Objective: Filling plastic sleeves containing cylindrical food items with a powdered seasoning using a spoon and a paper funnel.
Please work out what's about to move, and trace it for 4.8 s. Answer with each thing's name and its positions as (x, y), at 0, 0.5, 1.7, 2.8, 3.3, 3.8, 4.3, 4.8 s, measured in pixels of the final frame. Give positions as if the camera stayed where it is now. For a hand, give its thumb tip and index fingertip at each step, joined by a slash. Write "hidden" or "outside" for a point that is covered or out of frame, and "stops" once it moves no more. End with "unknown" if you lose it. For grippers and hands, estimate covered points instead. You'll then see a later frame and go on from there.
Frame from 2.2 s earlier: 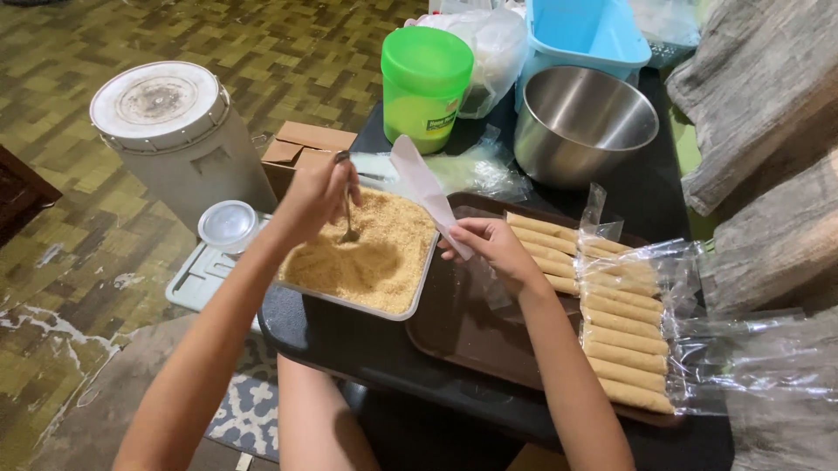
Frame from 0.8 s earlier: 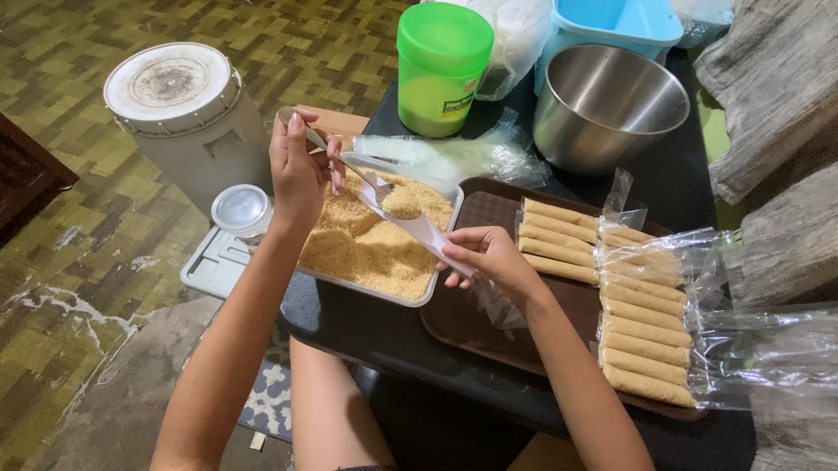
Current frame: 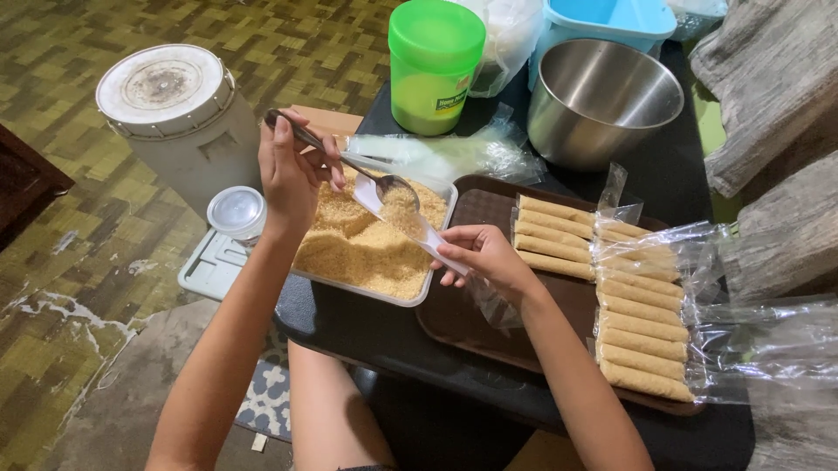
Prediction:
metal spoon: (351, 166) (337, 165) (334, 152) (328, 151) (360, 163) (344, 151) (331, 151) (359, 168)
white paper funnel: (409, 225) (424, 202) (425, 206) (427, 195) (419, 216) (425, 208) (441, 170) (448, 167)
clear plastic sleeve: (492, 304) (495, 298) (491, 294) (483, 291) (483, 294) (484, 292) (479, 287) (477, 282)
left hand: (276, 121)/(298, 120) (267, 117)/(289, 118) (252, 116)/(273, 114) (242, 120)/(262, 118) (270, 126)/(300, 126) (228, 130)/(276, 125) (229, 124)/(269, 122) (300, 129)/(327, 132)
right hand: (437, 249)/(427, 240) (449, 233)/(439, 226) (445, 239)/(438, 226) (449, 234)/(443, 220) (441, 244)/(432, 229) (445, 238)/(439, 221) (454, 226)/(453, 207) (455, 226)/(453, 210)

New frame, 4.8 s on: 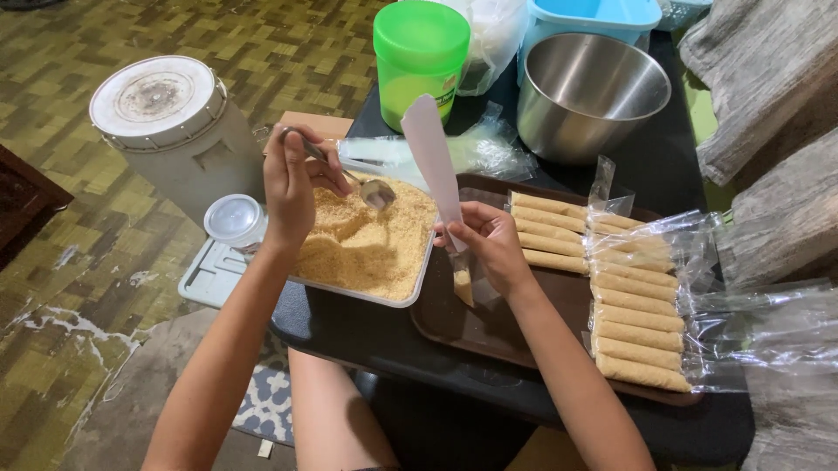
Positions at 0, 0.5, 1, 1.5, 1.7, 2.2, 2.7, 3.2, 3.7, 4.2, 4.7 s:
metal spoon: (344, 171) (347, 203) (332, 187) (337, 170) (339, 169) (332, 167) (328, 176) (327, 175) (331, 162) (347, 167) (326, 162)
white paper funnel: (435, 166) (416, 187) (403, 209) (405, 221) (406, 222) (412, 211) (422, 173) (430, 173) (408, 215) (407, 218) (419, 186)
left hand: (283, 135)/(311, 137) (298, 132)/(325, 147) (259, 124)/(289, 132) (249, 130)/(282, 130) (245, 133)/(280, 132) (236, 127)/(271, 128) (236, 127)/(273, 131) (238, 127)/(273, 131) (234, 127)/(268, 125) (245, 134)/(287, 139) (212, 138)/(259, 138)
right hand: (443, 225)/(442, 209) (438, 228)/(434, 218) (426, 242)/(423, 232) (425, 250)/(420, 239) (425, 249)/(420, 238) (428, 240)/(424, 230) (441, 226)/(437, 212) (441, 230)/(440, 213) (426, 243)/(423, 232) (426, 244)/(421, 234) (439, 223)/(435, 216)

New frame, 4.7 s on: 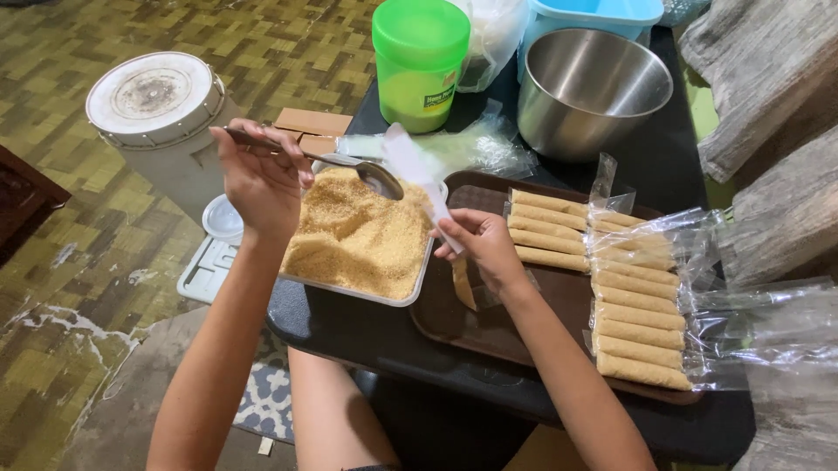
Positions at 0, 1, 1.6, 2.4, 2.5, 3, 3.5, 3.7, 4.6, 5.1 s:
metal spoon: (325, 160) (343, 196) (329, 177) (328, 167) (329, 167) (337, 166) (335, 168) (328, 170) stops
white paper funnel: (419, 183) (422, 177) (406, 202) (406, 217) (407, 218) (406, 219) (409, 217) (413, 181) stops
left hand: (209, 135)/(256, 135) (285, 131)/(313, 152) (237, 122)/(273, 133) (232, 124)/(268, 131) (233, 125)/(268, 132) (232, 128)/(275, 131) (239, 124)/(274, 131) (232, 124)/(270, 132) (229, 125)/(269, 132) (222, 127)/(263, 130)
right hand: (439, 221)/(435, 214) (440, 220)/(438, 213) (426, 242)/(425, 229) (427, 239)/(421, 234) (427, 240)/(421, 235) (428, 241)/(420, 235) (429, 238)/(423, 232) (439, 222)/(433, 217) stops

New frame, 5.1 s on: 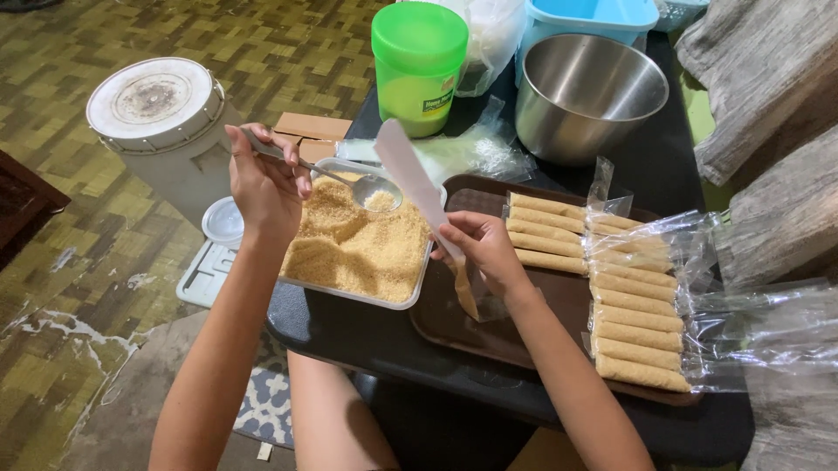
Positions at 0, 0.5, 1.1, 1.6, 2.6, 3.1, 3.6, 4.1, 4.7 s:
metal spoon: (327, 173) (343, 171) (344, 170) (325, 166) (329, 169) (327, 165) (346, 195) (346, 203) (334, 189)
white paper funnel: (415, 182) (409, 217) (405, 213) (418, 181) (585, 61) (582, 70) (413, 173) (413, 193) (408, 210)
clear plastic sleeve: (467, 292) (469, 297) (468, 296) (464, 290) (504, 247) (533, 263) (479, 285) (474, 287) (473, 289)
left hand: (223, 133)/(263, 135) (239, 136)/(280, 138) (233, 147)/(284, 146) (215, 139)/(258, 139) (221, 138)/(263, 139) (241, 139)/(278, 136) (295, 145)/(329, 161) (283, 136)/(314, 156) (241, 132)/(278, 145)
right hand: (436, 227)/(432, 219) (427, 238)/(423, 233) (428, 240)/(422, 234) (433, 229)/(431, 221) (552, 153)/(544, 143) (574, 153)/(568, 149) (436, 209)/(439, 204) (437, 223)/(440, 212) (430, 233)/(435, 227)

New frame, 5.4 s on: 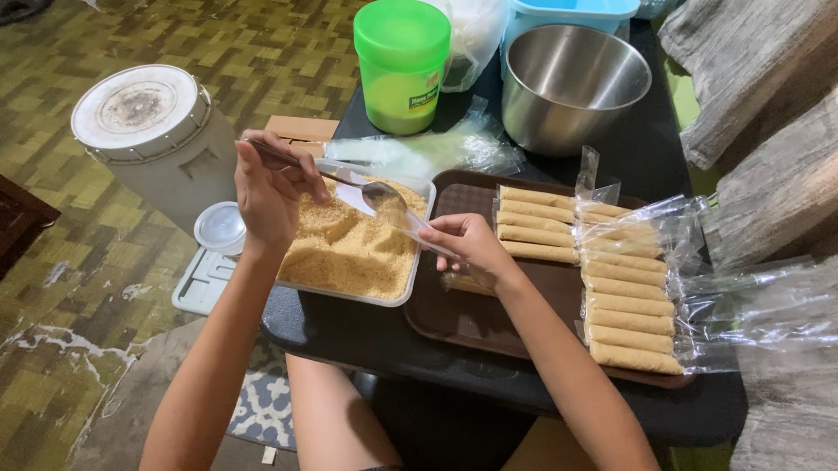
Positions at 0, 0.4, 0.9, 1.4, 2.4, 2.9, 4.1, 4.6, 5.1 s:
metal spoon: (333, 177) (323, 166) (308, 160) (308, 165) (309, 167) (309, 168) (315, 176) (302, 169) (306, 170)
white paper funnel: (394, 217) (393, 212) (400, 201) (411, 167) (427, 155) (437, 150) (653, 56) (438, 123) (423, 149)
clear plastic sleeve: (462, 281) (461, 281) (463, 279) (464, 277) (461, 277) (460, 276) (524, 243) (493, 277) (477, 277)
left hand: (231, 147)/(278, 146) (206, 151)/(251, 143) (191, 153)/(230, 142) (195, 150)/(234, 142) (198, 147)/(238, 142) (200, 147)/(239, 141) (210, 136)/(248, 136) (214, 144)/(259, 143) (214, 142)/(260, 143)
right hand: (419, 233)/(418, 229) (420, 230)/(417, 228) (424, 221)/(423, 219) (436, 210)/(433, 204) (441, 208)/(437, 200) (439, 206)/(437, 201) (609, 142)/(595, 125) (466, 163)/(448, 174) (417, 204)/(426, 216)

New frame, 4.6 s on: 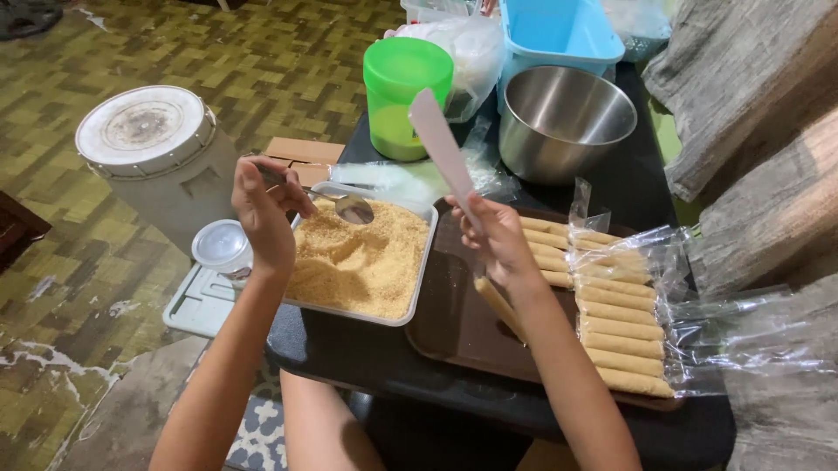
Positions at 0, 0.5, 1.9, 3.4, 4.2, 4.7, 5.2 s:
metal spoon: (318, 194) (321, 194) (347, 206) (341, 197) (331, 197) (334, 197) (339, 202)
white paper funnel: (445, 154) (430, 178) (409, 193) (395, 227) (422, 179) (448, 154) (658, 139)
clear plastic sleeve: (495, 300) (479, 300) (477, 302) (471, 307) (475, 301) (489, 291) (527, 264)
left hand: (239, 168)/(278, 168) (239, 167)/(279, 168) (293, 171)/(321, 181) (247, 173)/(288, 167) (234, 165)/(269, 163) (242, 161)/(275, 162) (255, 160)/(288, 170)
right hand: (472, 192)/(453, 201) (424, 228)/(431, 241) (433, 230)/(431, 229) (420, 251)/(416, 249) (438, 225)/(436, 221) (443, 215)/(451, 207) (584, 202)/(594, 186)

